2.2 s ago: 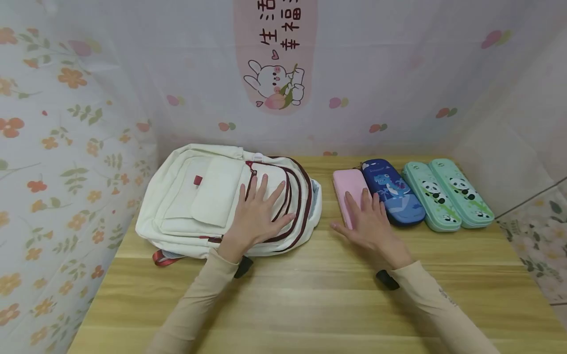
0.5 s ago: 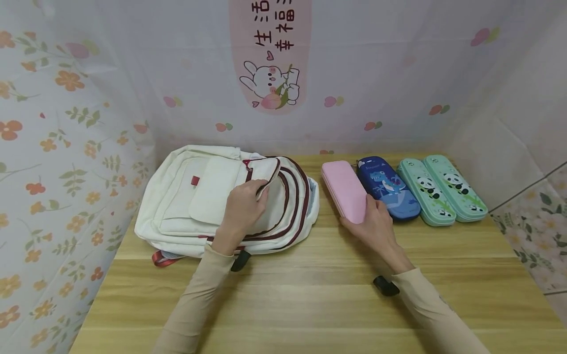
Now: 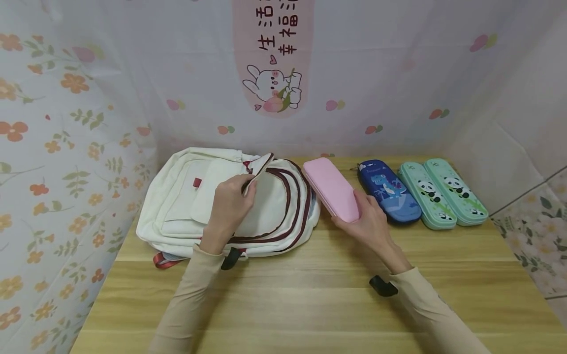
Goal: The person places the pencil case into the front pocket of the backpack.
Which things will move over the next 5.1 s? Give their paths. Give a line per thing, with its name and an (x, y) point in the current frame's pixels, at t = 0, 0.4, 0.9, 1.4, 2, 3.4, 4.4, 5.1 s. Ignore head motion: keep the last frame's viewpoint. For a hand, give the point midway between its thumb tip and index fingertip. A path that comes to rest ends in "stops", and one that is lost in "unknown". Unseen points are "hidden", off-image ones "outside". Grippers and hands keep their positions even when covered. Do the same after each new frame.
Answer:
pink pencil case: (332, 190) (313, 193) (292, 197) (277, 202) (255, 211) (255, 218) stops
blue dinosaur pencil case: (389, 192) (389, 192) (389, 192) (389, 192) (389, 192) (389, 192) (386, 189) (362, 182)
left hand: (256, 180) (244, 177) (234, 174) (230, 175) (228, 175) (234, 174) (249, 174) (245, 172)
right hand: (347, 204) (331, 206) (311, 207) (296, 210) (274, 212) (286, 201) (397, 207) (378, 199)

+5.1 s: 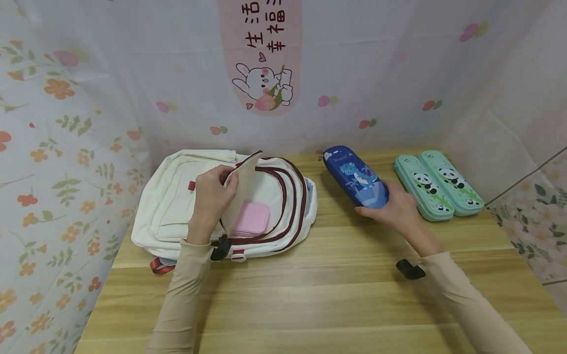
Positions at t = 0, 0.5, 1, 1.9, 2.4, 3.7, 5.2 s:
blue dinosaur pencil case: (356, 178) (309, 193) (290, 191) (269, 186) (259, 183) (254, 184) (261, 183)
right hand: (374, 194) (334, 204) (314, 198) (294, 185) (280, 182) (266, 185) (275, 181)

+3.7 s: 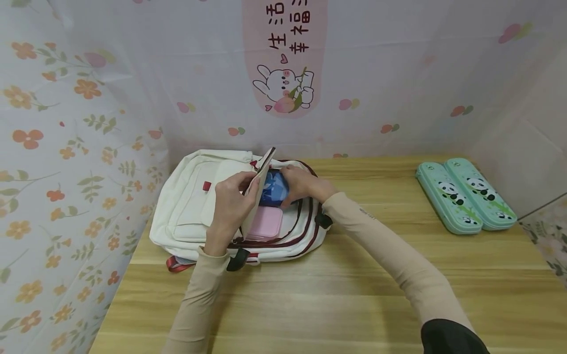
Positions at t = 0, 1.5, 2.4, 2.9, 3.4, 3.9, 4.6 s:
left hand: (260, 177) (260, 179) (264, 181) (267, 184) stops
right hand: (282, 188) (292, 184) (327, 184) (351, 186) (374, 189) (394, 195) (421, 197)

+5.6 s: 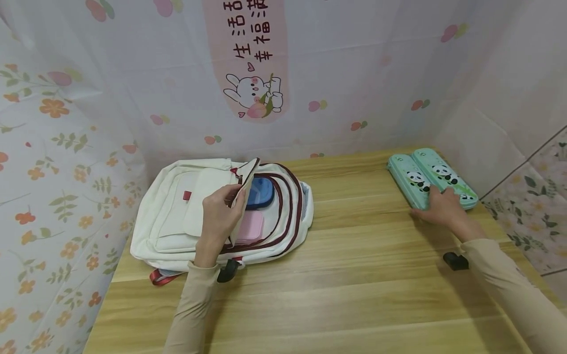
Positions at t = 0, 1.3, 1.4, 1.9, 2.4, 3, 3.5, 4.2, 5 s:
mint green panda pencil case: (417, 183) (415, 184) (414, 182) (406, 181) (395, 180) (382, 179) (364, 182) (337, 191) (303, 208)
right hand: (428, 201) (431, 206) (431, 205) (425, 201) (415, 198) (402, 196) (386, 200) (361, 207) (332, 222)

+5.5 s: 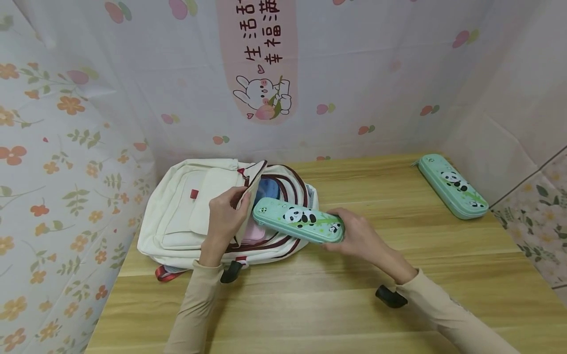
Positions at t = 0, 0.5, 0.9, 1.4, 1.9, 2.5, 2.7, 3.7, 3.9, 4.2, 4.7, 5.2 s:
mint green panda pencil case: (299, 220) (293, 215) (291, 213) (284, 212) (278, 211) (273, 211) (271, 211) (260, 215) (258, 215) stops
right hand: (328, 230) (327, 218) (327, 215) (322, 212) (317, 209) (309, 209) (306, 209) (281, 214) (277, 215) (274, 215) (267, 215) (266, 215)

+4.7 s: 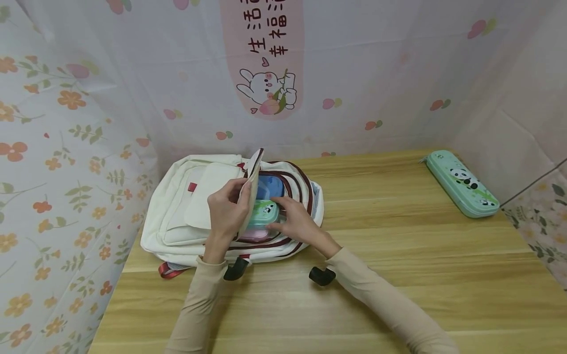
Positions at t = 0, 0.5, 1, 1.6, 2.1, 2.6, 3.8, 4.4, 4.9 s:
right hand: (271, 213) (270, 213) (286, 204) (331, 179) (368, 169) (401, 169) (471, 184) (484, 196) (486, 202)

